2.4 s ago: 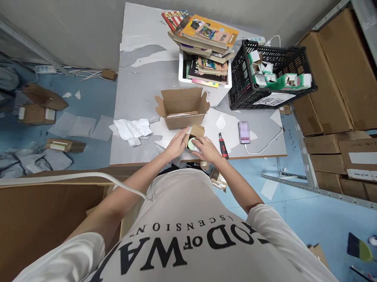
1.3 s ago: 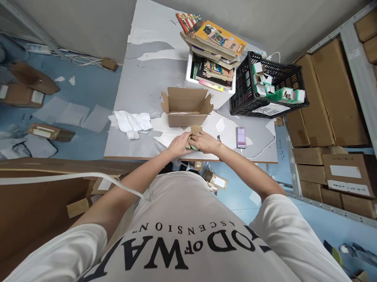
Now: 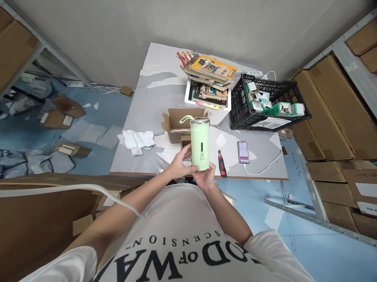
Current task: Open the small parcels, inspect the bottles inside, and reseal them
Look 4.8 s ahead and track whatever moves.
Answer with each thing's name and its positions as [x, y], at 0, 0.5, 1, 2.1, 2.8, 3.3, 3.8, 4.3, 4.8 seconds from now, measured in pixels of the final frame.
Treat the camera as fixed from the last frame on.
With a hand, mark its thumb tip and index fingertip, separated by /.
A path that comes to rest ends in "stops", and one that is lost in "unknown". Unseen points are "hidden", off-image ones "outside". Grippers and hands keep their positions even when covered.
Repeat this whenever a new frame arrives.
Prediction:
light green bottle: [200, 144] [199, 153] [201, 156] [199, 160] [200, 158] [200, 159] [200, 159] [199, 160] [199, 156]
left hand: [198, 168]/[195, 145] [199, 174]/[198, 155] [197, 181]/[190, 163] [191, 180]/[187, 168] [192, 179]/[191, 165] [186, 172]/[193, 166] [193, 181]/[188, 168] [181, 170]/[193, 168] [189, 175]/[188, 166]
right hand: [207, 161]/[198, 157] [217, 141]/[210, 134] [213, 135]/[211, 133] [219, 144]/[216, 138] [213, 141]/[214, 136] [215, 144]/[214, 137] [214, 143]/[214, 136] [226, 150]/[218, 141] [219, 143]/[218, 137]

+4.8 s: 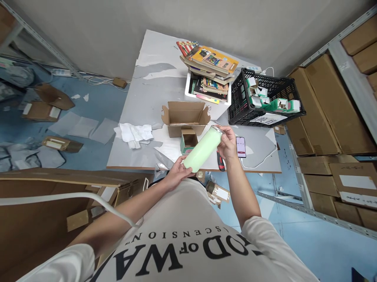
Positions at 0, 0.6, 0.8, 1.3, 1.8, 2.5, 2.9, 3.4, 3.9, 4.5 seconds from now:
light green bottle: [203, 149] [205, 146] [212, 135] [203, 134] [194, 137] hidden hidden hidden hidden hidden
left hand: [192, 167]/[190, 159] [183, 153]/[194, 157] [185, 155]/[181, 146] [192, 152]/[181, 130] [190, 153]/[182, 133] [187, 153]/[184, 142] [187, 153]/[185, 143] [188, 154]/[187, 145] [187, 144]/[186, 144] [187, 148]/[184, 139]
right hand: [223, 136]/[221, 130] [225, 135]/[226, 129] [233, 131]/[236, 124] [221, 131]/[225, 126] [195, 138]/[198, 130] [187, 150]/[188, 145] [200, 147]/[202, 136] [189, 145]/[191, 140] [188, 143]/[193, 138] [186, 156]/[185, 141]

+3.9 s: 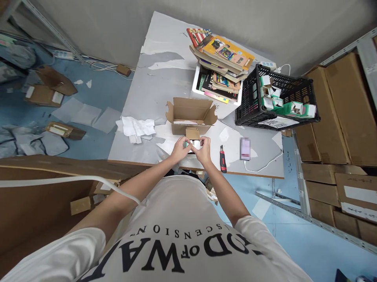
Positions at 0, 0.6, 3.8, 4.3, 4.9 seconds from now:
small green and white product box: [193, 143] [192, 147] [296, 95] stops
white wrapping tissue: [137, 128] [137, 128] [134, 128] [148, 135] [162, 125]
left hand: [190, 145]/[190, 144] [190, 148]/[188, 139] [144, 138]/[124, 126] [144, 136]/[142, 132] [161, 125]/[160, 121]
right hand: [192, 144]/[197, 139] [189, 158]/[189, 141] [211, 154]/[217, 141] unknown

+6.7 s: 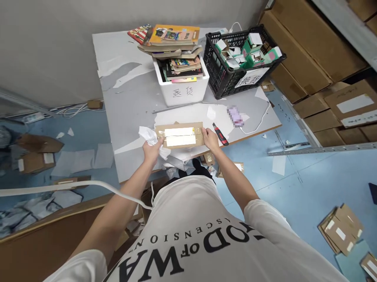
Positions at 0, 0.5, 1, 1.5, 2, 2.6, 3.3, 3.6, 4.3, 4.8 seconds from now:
open brown cardboard mailer box: [180, 136] [175, 137] [174, 138] [173, 138] [174, 138] [178, 136] [176, 138] [176, 137] [180, 146] [243, 178]
white wrapping tissue: [149, 136] [150, 143] [180, 157] [180, 155] [179, 153] [180, 152] [182, 153] [180, 154] [147, 152] [220, 162]
red and black utility knife: [220, 135] [220, 135] [217, 130] [182, 130] [167, 136] [201, 131] [223, 124] [214, 135] stops
left hand: [163, 139]/[158, 136] [160, 145]/[151, 143] [172, 158]/[176, 149] [174, 153]/[177, 147] [172, 152]/[177, 146] [173, 151]/[178, 145] [172, 156]/[177, 145] [173, 158]/[176, 146] [155, 152]/[153, 150] [225, 164]/[224, 167]
right hand: [202, 128]/[202, 135] [190, 128]/[195, 133] [209, 134]/[213, 131] [190, 134]/[183, 126] [180, 143]/[168, 135] [215, 129]/[200, 131] [227, 131]/[228, 123] [212, 142]/[216, 134] [208, 146]/[203, 140] [264, 190]/[257, 187]

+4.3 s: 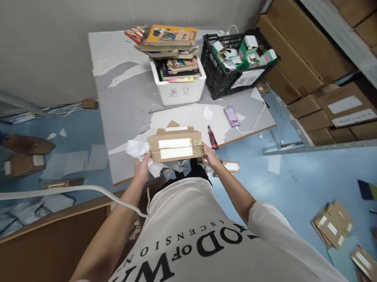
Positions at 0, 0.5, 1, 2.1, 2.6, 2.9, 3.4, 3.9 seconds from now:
open brown cardboard mailer box: [176, 146] [238, 176] [223, 164] stops
white wrapping tissue: [141, 152] [215, 161] hidden hidden hidden hidden hidden hidden
crumpled white paper slip: hidden [180, 136] [180, 136] [182, 135] [231, 162] [238, 169] hidden hidden
crumpled printed wrapper: hidden [205, 138] [205, 138] [200, 146] [225, 175] [230, 175] [208, 158] [208, 158]
left hand: [149, 152]/[148, 150] [220, 162]/[220, 166] unknown
right hand: [203, 144]/[199, 140] [259, 187]/[252, 184] [243, 188]/[243, 187] [199, 141]/[199, 136] [227, 167]/[230, 166] [236, 170]/[242, 169] [228, 142]/[234, 135] [182, 137]/[182, 124]

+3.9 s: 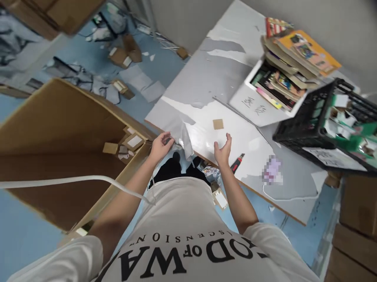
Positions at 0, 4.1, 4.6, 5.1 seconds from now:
taped brown cardboard parcel: hidden [73, 159] [18, 163] [74, 165]
left hand: [173, 141]/[170, 134] [59, 177]/[59, 172] outside [39, 179]/[51, 162]
right hand: [217, 143]/[227, 134] [86, 145]/[92, 136] [48, 153]/[65, 132] [93, 175]/[117, 151]

